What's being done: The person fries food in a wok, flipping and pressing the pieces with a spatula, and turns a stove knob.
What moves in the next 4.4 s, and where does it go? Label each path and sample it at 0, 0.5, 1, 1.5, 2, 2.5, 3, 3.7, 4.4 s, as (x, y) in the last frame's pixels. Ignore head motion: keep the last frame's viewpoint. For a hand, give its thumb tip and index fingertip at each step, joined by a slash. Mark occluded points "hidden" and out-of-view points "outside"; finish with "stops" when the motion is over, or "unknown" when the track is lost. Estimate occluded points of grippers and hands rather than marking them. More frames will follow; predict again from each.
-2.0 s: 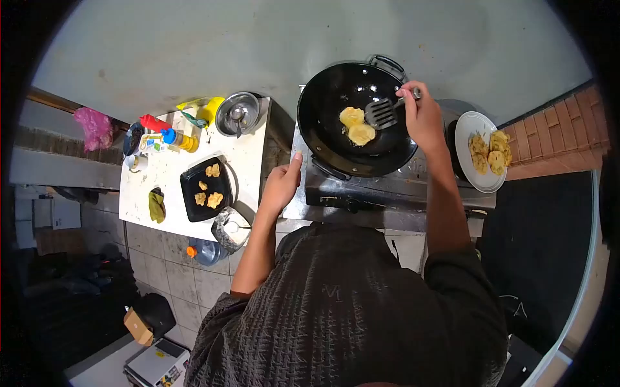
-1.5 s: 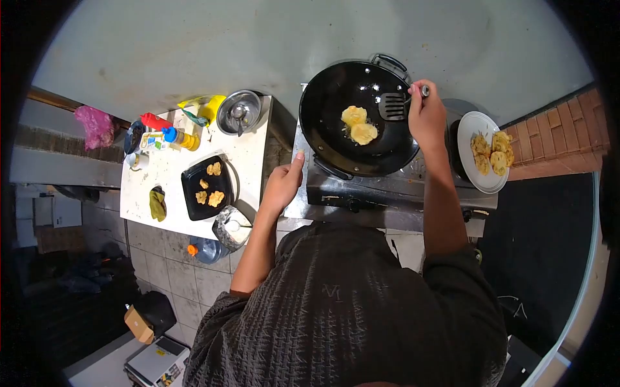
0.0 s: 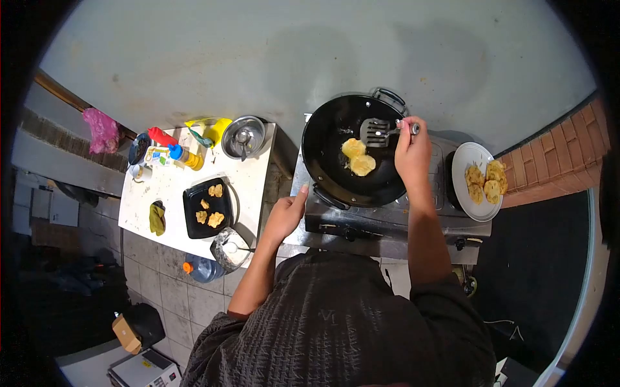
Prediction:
slotted metal spatula: (385, 133) (392, 138) (375, 143) (374, 138) (376, 138) (389, 128) (392, 153) (376, 153) (373, 157)
round yellow fritter: (362, 164) (362, 164) (362, 164) (362, 164) (362, 164) (362, 164) (358, 169) (343, 161) (343, 161)
right hand: (402, 124)/(404, 122) (403, 126)/(405, 123) (405, 120)/(404, 121) (405, 115)/(407, 115) (405, 120)/(404, 120) (411, 122)/(410, 118) (423, 131)/(423, 131) (411, 139)/(409, 140) (420, 144)/(419, 144)

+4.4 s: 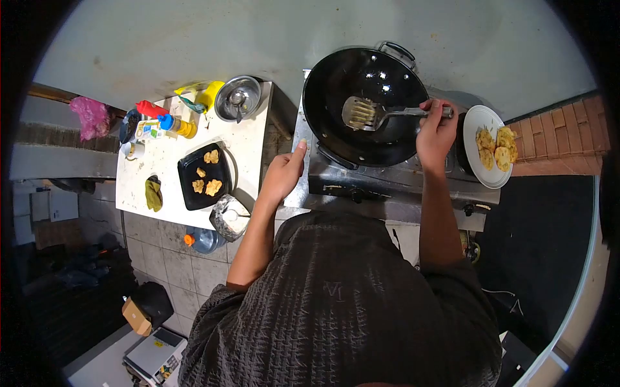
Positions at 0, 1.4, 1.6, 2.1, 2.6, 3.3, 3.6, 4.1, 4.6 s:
slotted metal spatula: (384, 113) (392, 100) (403, 96) (398, 114) (397, 116) (391, 125) (391, 135) (379, 139) (385, 107)
round yellow fritter: (364, 107) (383, 104) (376, 107) (377, 110) (375, 110) stops
left hand: (303, 142)/(297, 175) (299, 138)/(294, 172) (302, 140)/(295, 174) (304, 141)/(297, 174) (307, 141)/(298, 175) (307, 142)/(299, 176) (309, 140)/(300, 174) (306, 146)/(301, 180) (281, 161)/(288, 195)
right hand: (435, 101)/(434, 101) (406, 106)/(406, 101) (420, 107)/(421, 100) (427, 118)/(426, 111) (429, 124)/(428, 117) (432, 142)/(433, 135) (431, 164)/(431, 157) (425, 150)/(426, 147) (452, 119)/(450, 118)

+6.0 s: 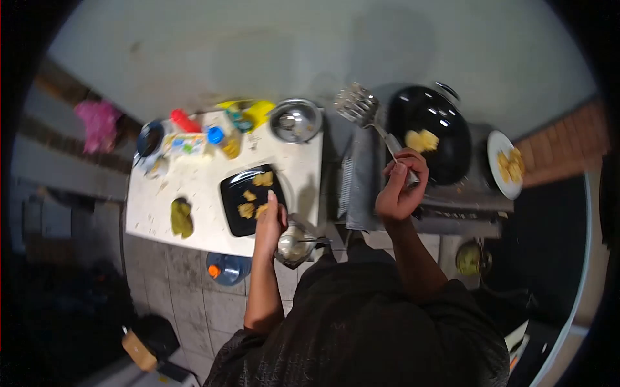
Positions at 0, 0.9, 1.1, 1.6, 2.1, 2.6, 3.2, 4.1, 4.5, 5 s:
slotted metal spatula: (374, 125) (466, 144) (468, 137) (460, 136) (470, 134) (468, 134) (466, 142) (462, 132) (475, 137) (471, 129)
round yellow fritter: (428, 141) (442, 139) (441, 131) (445, 134) (449, 134) (452, 130) (456, 134) (467, 132) (456, 136) (456, 136)
left hand: (271, 192)/(283, 225) (404, 161)/(406, 192) (397, 165)/(402, 196) (411, 170)/(404, 189) (422, 186)/(427, 176) (423, 186)/(429, 178) (424, 186)/(427, 179) (426, 179)/(426, 175) stops
right hand: (400, 165)/(402, 159) (473, 157)/(475, 155) (473, 153)/(475, 150) (471, 155)/(472, 151) (479, 149)/(480, 144) (473, 149)/(475, 145) (474, 153)/(477, 150) (470, 146)/(472, 140) (480, 148)/(482, 144) (478, 143)/(480, 138)

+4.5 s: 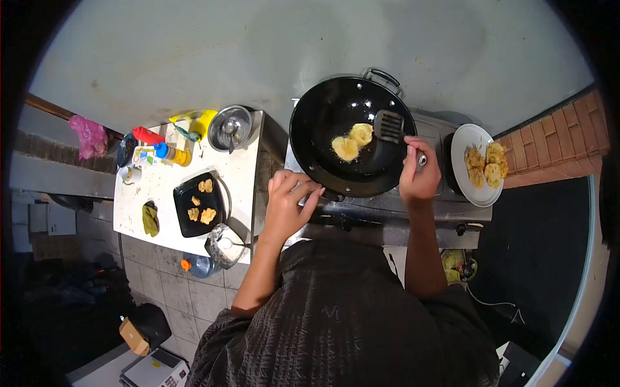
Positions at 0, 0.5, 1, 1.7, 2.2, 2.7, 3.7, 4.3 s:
slotted metal spatula: (399, 134) (391, 124) (400, 133) (382, 131) (390, 133) (391, 134) (377, 140) (375, 136)
round yellow fritter: (345, 148) (345, 148) (345, 148) (345, 148) (345, 148) (345, 148) (345, 148) (361, 133)
right hand: (409, 149)/(411, 143) (404, 143)/(406, 134) (410, 145)/(412, 137) (406, 124)/(406, 123) (415, 121)/(413, 119) (415, 136)/(412, 130) (401, 135)/(399, 132) (394, 141)/(394, 135)

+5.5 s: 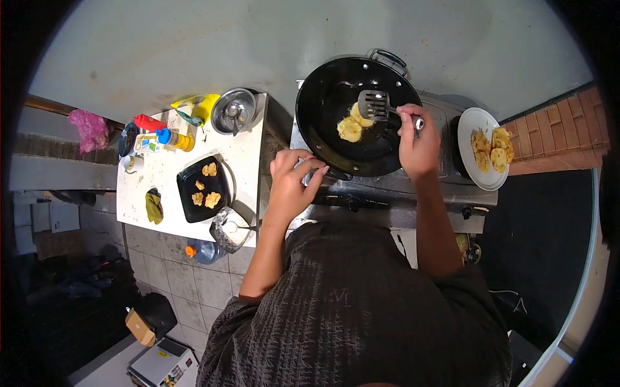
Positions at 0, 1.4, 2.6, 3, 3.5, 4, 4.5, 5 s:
slotted metal spatula: (387, 109) (390, 128) (376, 122) (382, 110) (365, 121) (388, 108) (396, 118) (384, 115)
round yellow fritter: (362, 114) (360, 105) (359, 118) (364, 102) (353, 116) (361, 107) (359, 110) (352, 112)
right hand: (404, 115)/(405, 111) (411, 128)/(414, 127) (399, 125)/(400, 122) (390, 128)/(392, 122) (390, 128)/(391, 123) (402, 129)/(404, 123) (413, 114)/(415, 113) (414, 96)/(415, 98)

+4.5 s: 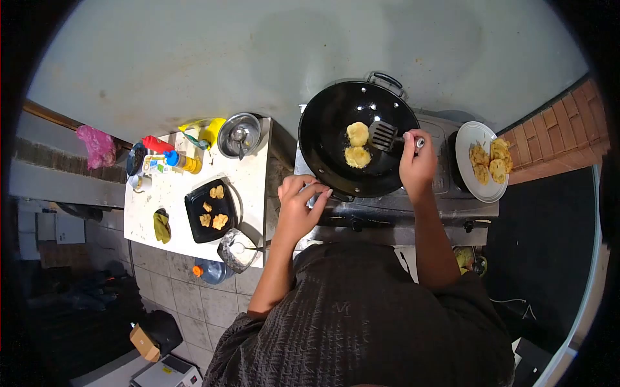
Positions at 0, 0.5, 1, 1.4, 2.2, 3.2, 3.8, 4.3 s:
slotted metal spatula: (393, 139) (382, 137) (371, 131) (372, 127) (394, 134) (393, 135) (389, 136) (377, 137)
round yellow fritter: (357, 157) (357, 157) (357, 157) (357, 157) (357, 157) (357, 157) (375, 136) (373, 142)
round yellow fritter: (357, 134) (352, 136) (342, 132) (348, 142) stops
right hand: (409, 135)/(411, 134) (409, 117)/(410, 118) (398, 119)/(400, 119) (395, 125)/(396, 123) (412, 142)/(412, 136) (407, 152)/(406, 146) (402, 151)/(403, 146) (395, 155)/(395, 149)

